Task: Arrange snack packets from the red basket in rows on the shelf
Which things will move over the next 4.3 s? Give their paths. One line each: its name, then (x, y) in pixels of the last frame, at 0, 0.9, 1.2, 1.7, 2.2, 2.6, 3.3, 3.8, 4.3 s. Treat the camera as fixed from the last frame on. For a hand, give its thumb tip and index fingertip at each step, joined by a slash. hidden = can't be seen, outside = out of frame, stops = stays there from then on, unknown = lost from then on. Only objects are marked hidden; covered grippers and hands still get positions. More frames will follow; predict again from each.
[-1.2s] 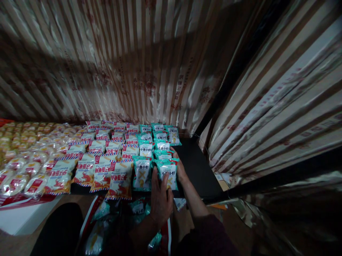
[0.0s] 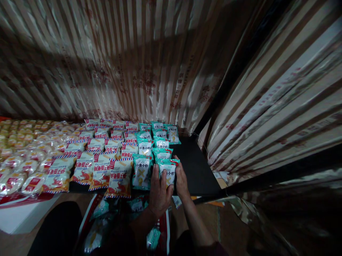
teal and white snack packet: (167, 174) (167, 173) (166, 171) (166, 167) (166, 169) (164, 171) stops
left hand: (168, 184)/(166, 171) (168, 184)/(168, 170) (167, 181)/(168, 167) (167, 178)/(168, 165) (166, 186)/(165, 171) (152, 183)/(151, 169) (151, 181)/(152, 169) (151, 199)/(156, 185) (131, 228)/(138, 213)
right hand: (178, 167)/(175, 157) (172, 167)/(173, 156) (172, 164)/(172, 154) (173, 162)/(173, 154) (169, 171)/(176, 159) (166, 170)/(177, 158) (161, 172)/(174, 159) (166, 179)/(176, 165) (146, 219)/(149, 201)

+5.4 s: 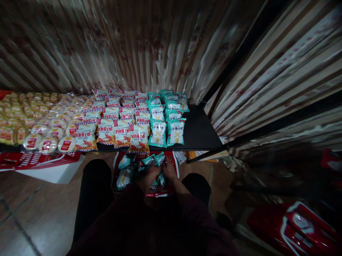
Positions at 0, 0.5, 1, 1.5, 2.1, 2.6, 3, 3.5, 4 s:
teal and white snack packet: (159, 160) (157, 166) (155, 169) (153, 173) (157, 175) (161, 176) (163, 172) (168, 168) (161, 165)
left hand: (163, 165)/(158, 158) (157, 159)/(155, 159) unknown
right hand: (164, 165)/(164, 155) (163, 164)/(162, 156) (156, 169)/(157, 164) (155, 173)/(154, 169) (160, 177)/(158, 170) (165, 178)/(164, 171) (168, 175)/(167, 165) (172, 174)/(173, 162) (171, 178)/(168, 164)

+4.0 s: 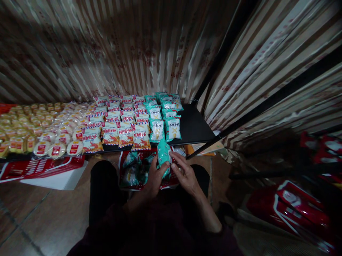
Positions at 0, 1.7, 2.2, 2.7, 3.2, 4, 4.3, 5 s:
teal and white snack packet: (164, 156) (163, 161) (165, 160) (165, 161) (169, 160) (167, 154) (164, 146) (161, 140)
right hand: (173, 165)/(169, 154) (168, 163)/(168, 154) (170, 160)/(169, 153) (171, 158)/(170, 153) (178, 157)/(173, 154) (169, 155)/(168, 148) (166, 151)/(172, 140) (165, 146)/(169, 136)

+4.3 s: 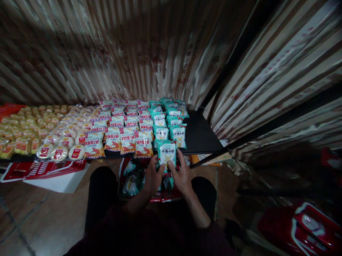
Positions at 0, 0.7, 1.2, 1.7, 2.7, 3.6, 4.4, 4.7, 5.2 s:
teal and white snack packet: (167, 156) (164, 149) (164, 148) (164, 144) (165, 141) (165, 138) (164, 138) stops
left hand: (163, 165)/(158, 156) (158, 160)/(157, 150) (160, 161)/(162, 152) (160, 158)/(161, 148) (164, 153)/(168, 143) (168, 146)/(167, 139) (169, 147)/(168, 138) (168, 147)/(169, 137) (167, 144)/(168, 135)
right hand: (170, 162)/(176, 150) (168, 156)/(173, 146) (169, 155)/(173, 145) (165, 155)/(169, 144) (175, 142)/(185, 132) stops

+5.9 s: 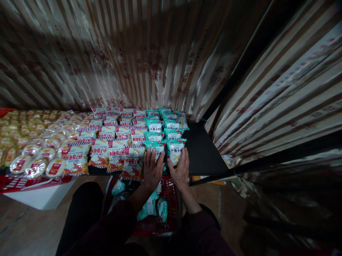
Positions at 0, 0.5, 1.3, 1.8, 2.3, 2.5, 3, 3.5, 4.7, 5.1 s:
red and white shrimp snack packet: (134, 163) (134, 163) (133, 161) (133, 159) (135, 156) stops
left hand: (161, 163)/(163, 153) (162, 166)/(162, 155) (148, 180)/(148, 169) (144, 177)/(141, 167) (145, 174)/(140, 163) (143, 172)/(139, 162) (144, 171)/(139, 159) (146, 170)/(141, 158) (153, 171)/(155, 160) (154, 172)/(155, 163)
right hand: (169, 159)/(183, 148) (167, 161)/(183, 150) (166, 163)/(181, 152) (165, 164)/(177, 152) (166, 163)/(177, 152) (166, 163)/(177, 152) (167, 163)/(177, 151) (167, 162)/(176, 151) (169, 160)/(182, 150) (168, 162)/(182, 152)

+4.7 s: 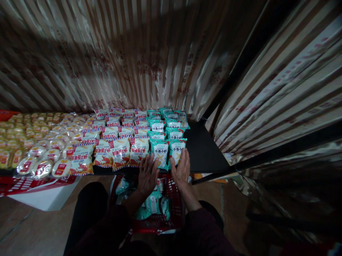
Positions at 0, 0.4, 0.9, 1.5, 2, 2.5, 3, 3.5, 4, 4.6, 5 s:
left hand: (157, 170)/(158, 159) (157, 171)/(159, 161) (158, 172)/(160, 163) (159, 170)/(161, 160) (159, 167)/(162, 157) (160, 169)/(162, 159) (162, 171)/(161, 160) (164, 168)/(163, 157) (163, 165)/(165, 154) (163, 166)/(165, 156) (162, 168)/(163, 158)

